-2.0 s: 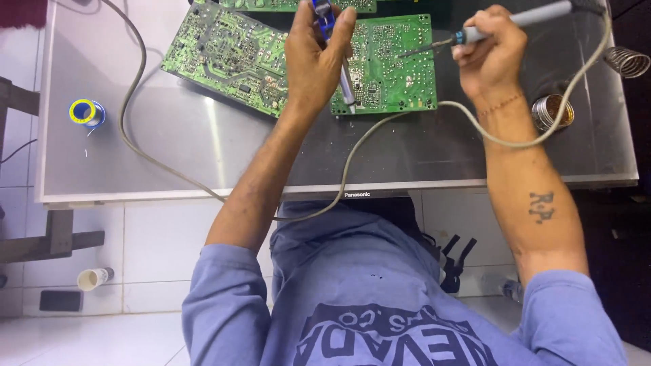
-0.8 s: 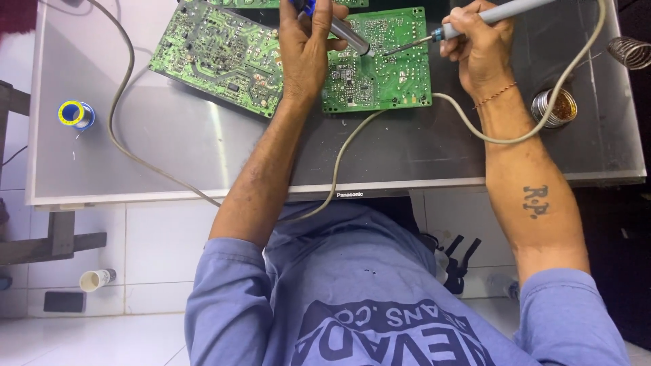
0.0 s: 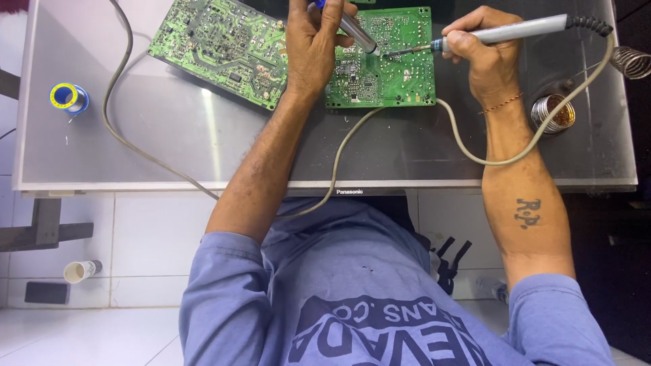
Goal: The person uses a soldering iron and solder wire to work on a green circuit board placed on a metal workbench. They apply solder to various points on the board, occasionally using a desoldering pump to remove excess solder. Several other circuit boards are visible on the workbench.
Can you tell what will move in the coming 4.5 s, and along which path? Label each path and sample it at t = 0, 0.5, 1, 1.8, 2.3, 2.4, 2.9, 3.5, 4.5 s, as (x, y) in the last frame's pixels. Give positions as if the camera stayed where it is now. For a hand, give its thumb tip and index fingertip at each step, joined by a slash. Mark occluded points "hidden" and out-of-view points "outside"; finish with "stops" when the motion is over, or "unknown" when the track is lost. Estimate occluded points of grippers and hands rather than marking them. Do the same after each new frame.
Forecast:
blue and silver desoldering pump: (339, 18) (344, 19) (341, 19) (343, 21) (327, 11) (323, 12) (338, 23) (338, 20) hidden
left hand: outside (341, 5)/outside (337, 1)/outside (340, 1)/outside outside outside (334, 0)/outside (336, 1)/outside unknown

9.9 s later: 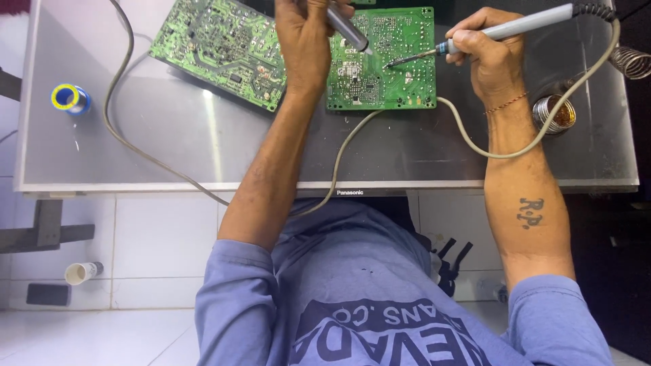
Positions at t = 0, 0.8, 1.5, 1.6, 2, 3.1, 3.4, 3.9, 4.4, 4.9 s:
blue and silver desoldering pump: (335, 18) (288, 5) (348, 15) (347, 16) (347, 16) (337, 17) (345, 25) (341, 24) (300, 17) (298, 21)
left hand: outside outside (348, 0)/outside (346, 2)/outside (348, 4)/outside outside (343, 5)/(336, 3) (341, 7)/outside outside outside

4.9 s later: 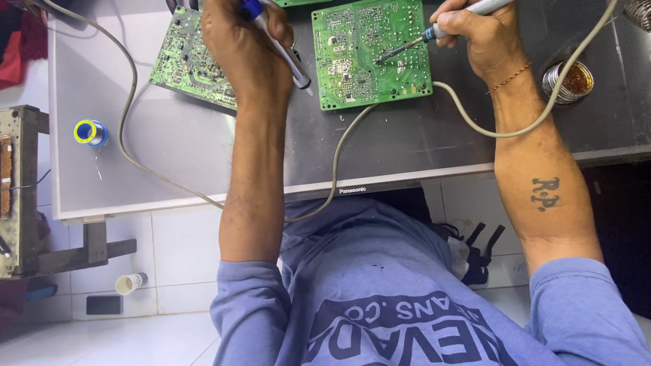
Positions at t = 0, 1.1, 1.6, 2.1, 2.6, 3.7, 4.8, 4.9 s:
blue and silver desoldering pump: (270, 33) (318, 26) (324, 29) (327, 29) (306, 26) (315, 30) (320, 36) (320, 37)
left hand: outside (308, 8)/outside (320, 9)/outside (331, 14)/(320, 6) (288, 6)/(286, 1) (311, 10)/outside (313, 15)/(302, 3) (312, 15)/(306, 9)

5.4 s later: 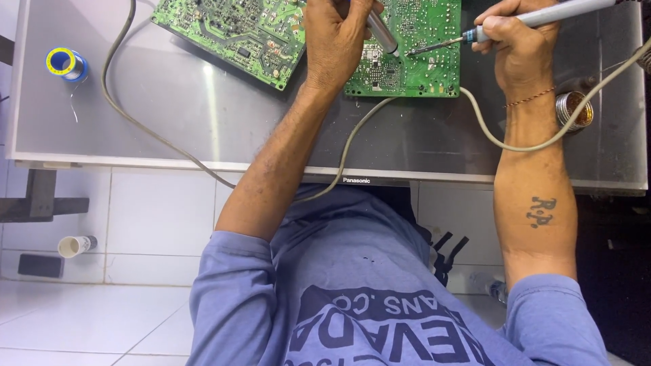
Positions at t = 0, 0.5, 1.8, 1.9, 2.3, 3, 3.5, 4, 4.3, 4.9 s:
grey soldering iron: (513, 24) (513, 23) (513, 23) (512, 24) (512, 21) (523, 16) stops
blue and silver desoldering pump: (369, 16) (371, 18) (378, 24) (379, 25) (380, 24) stops
right hand: (487, 26)/(480, 22) (488, 25)/(481, 22) (486, 25)/(480, 23) (486, 24)/(481, 22) (489, 21)/(483, 18) (498, 14)/(494, 14) (498, 15)/(499, 15) (497, 16)/(497, 16) (495, 15)/(492, 19) (499, 6)/(502, 8)

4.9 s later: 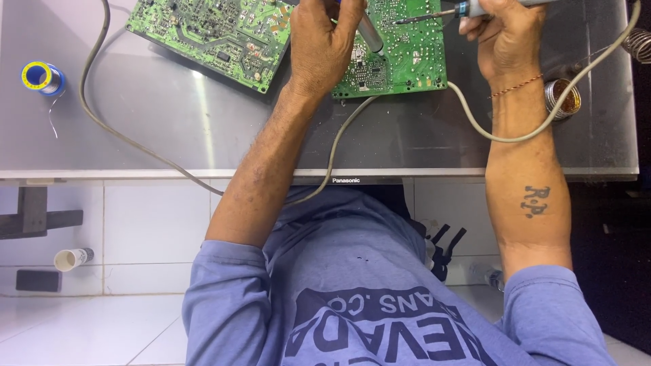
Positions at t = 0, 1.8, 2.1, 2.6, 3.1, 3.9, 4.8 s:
grey soldering iron: (503, 3) (492, 16) (503, 17) (487, 25) (474, 30) stops
blue and silver desoldering pump: (360, 18) (367, 28) (368, 27) (373, 31) (381, 31) stops
left hand: outside outside/(346, 22) outside/(355, 11) (373, 2)/(367, 9) (372, 5)/(373, 26) (370, 2)/(367, 20) (369, 2)/(368, 14)
right hand: outside outside/(501, 15) (494, 14)/(509, 11) (482, 19)/(490, 19) (472, 24)/(485, 36) (470, 20)/(479, 31) (471, 22)/(482, 32)

